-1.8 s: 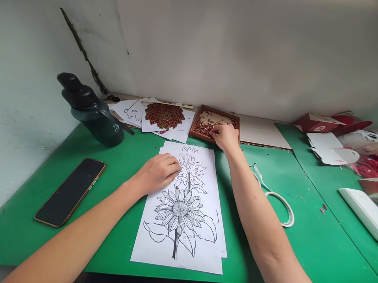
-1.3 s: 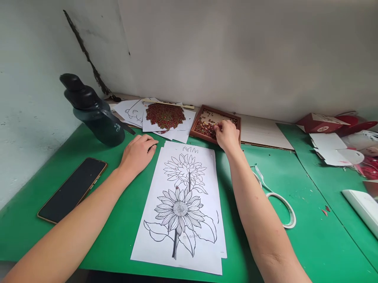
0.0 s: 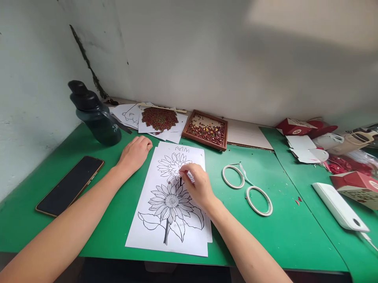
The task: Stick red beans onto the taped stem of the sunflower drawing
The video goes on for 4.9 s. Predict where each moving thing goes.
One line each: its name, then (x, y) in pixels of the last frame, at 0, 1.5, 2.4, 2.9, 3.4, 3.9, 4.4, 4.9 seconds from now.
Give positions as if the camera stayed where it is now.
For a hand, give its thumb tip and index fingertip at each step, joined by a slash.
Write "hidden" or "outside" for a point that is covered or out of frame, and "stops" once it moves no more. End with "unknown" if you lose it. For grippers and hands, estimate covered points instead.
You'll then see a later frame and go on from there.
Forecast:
left hand: (149, 145)/(151, 148) (167, 155)/(166, 151) (169, 167)/(175, 169) stops
right hand: (183, 172)/(180, 173) (176, 178)/(170, 179) (177, 178)/(171, 181) (174, 184)/(168, 186) (175, 181)/(170, 184) (175, 183)/(171, 185) (175, 183)/(172, 185) (174, 186)/(169, 188)

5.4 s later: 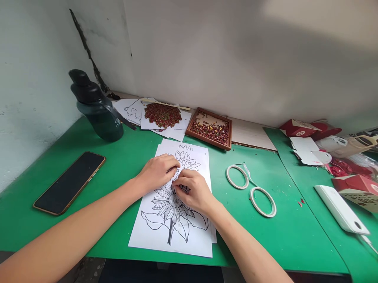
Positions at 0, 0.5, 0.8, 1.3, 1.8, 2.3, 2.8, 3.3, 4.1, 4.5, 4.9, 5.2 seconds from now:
small red bean: hidden (179, 178) (185, 171) (187, 170) (185, 171) (181, 175) (177, 179) (173, 183) stops
left hand: (174, 167)/(179, 170) (174, 167)/(180, 168) (177, 165)/(182, 163) (181, 171)/(188, 169) (181, 171)/(187, 168) (182, 174)/(187, 167) (178, 163)/(180, 160) (174, 165)/(178, 165) stops
right hand: (178, 186)/(172, 189) (182, 178)/(177, 180) (188, 172)/(183, 172) (187, 171)/(185, 173) (189, 173)/(185, 173) (188, 174)/(184, 174) (185, 178)/(183, 179) (179, 185)/(175, 186) (178, 187)/(173, 189) (178, 185)/(172, 188) stops

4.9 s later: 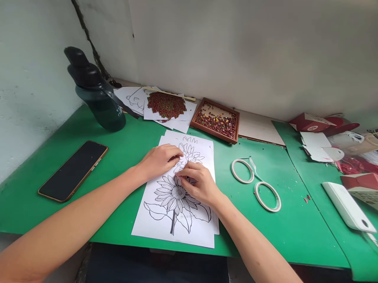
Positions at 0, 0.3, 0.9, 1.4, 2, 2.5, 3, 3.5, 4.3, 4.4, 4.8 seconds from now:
left hand: (177, 158)/(182, 159) (177, 158)/(182, 159) (177, 158)/(182, 159) (177, 158)/(182, 159) (177, 158)/(182, 159) (178, 158)/(182, 159) (178, 158)/(182, 159) (179, 158)/(183, 158) (192, 172)/(185, 170) (193, 173)/(185, 172) (196, 173)/(184, 178)
right hand: (182, 176)/(175, 178) (181, 177)/(174, 178) (182, 178)/(175, 179) (184, 176)/(176, 177) (185, 176)/(178, 178) (182, 178)/(175, 180) (182, 176)/(175, 177) (195, 164)/(189, 165) (190, 167)/(189, 166) (189, 167)/(189, 169) (188, 170)/(190, 176)

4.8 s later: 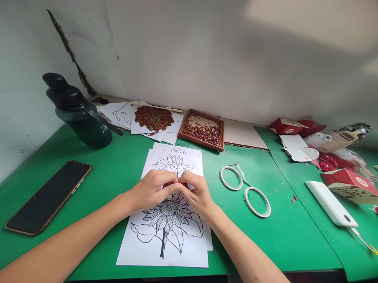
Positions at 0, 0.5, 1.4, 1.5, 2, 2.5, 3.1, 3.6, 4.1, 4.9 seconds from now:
small red bean: hidden hidden hidden hidden hidden hidden (166, 190) (166, 190) (170, 186) (180, 184)
left hand: (182, 186)/(171, 192) (184, 188)/(169, 194) (168, 158)/(166, 165) (167, 157)/(166, 161) (167, 159)/(164, 163) (169, 166)/(167, 170) (169, 168)/(167, 170) (168, 168)/(167, 171) (169, 168)/(167, 171) (176, 183)/(181, 181)
right hand: (174, 183)/(178, 189) (174, 188)/(182, 193) (200, 131)/(199, 131) (200, 128)/(199, 129) (170, 186)/(168, 188) (168, 189)/(165, 190) (170, 190)/(166, 191) (170, 189)/(166, 191) (173, 185)/(173, 188) (180, 182)/(180, 184)

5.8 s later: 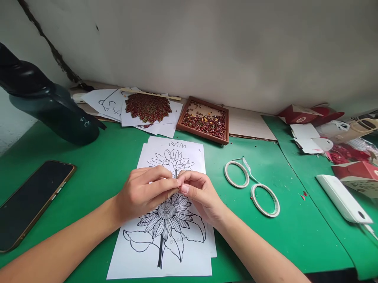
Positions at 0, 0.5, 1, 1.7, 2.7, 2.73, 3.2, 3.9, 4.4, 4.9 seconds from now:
small red bean: (184, 184) (187, 182) (179, 191) hidden hidden hidden hidden hidden hidden hidden
left hand: (173, 185)/(181, 184) (174, 186)/(179, 184) (175, 188)/(180, 187) (146, 154)/(152, 152) (171, 182)/(177, 179) (171, 182)/(176, 180) (170, 182)/(173, 183) (164, 171)/(168, 172) (158, 165)/(163, 168) (158, 165)/(164, 168)
right hand: (180, 188)/(178, 185) (187, 185)/(187, 184) (178, 194)/(180, 191) (194, 168)/(194, 177) (177, 181)/(174, 184) (177, 181)/(174, 183) (176, 180)/(174, 184) (217, 124)/(213, 125) (208, 124)/(204, 121) (200, 119)/(196, 119)

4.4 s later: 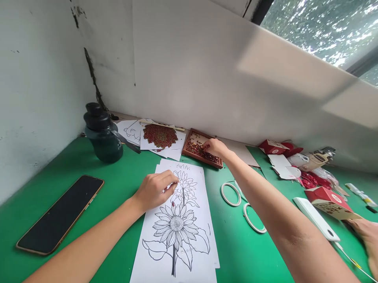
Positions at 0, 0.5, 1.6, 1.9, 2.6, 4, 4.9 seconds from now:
right hand: (206, 151)/(202, 149) (200, 148)/(197, 147) (196, 145)/(192, 145) (195, 145)/(191, 145) (198, 139)/(194, 142) (177, 202)/(174, 205) (174, 207)/(171, 209)

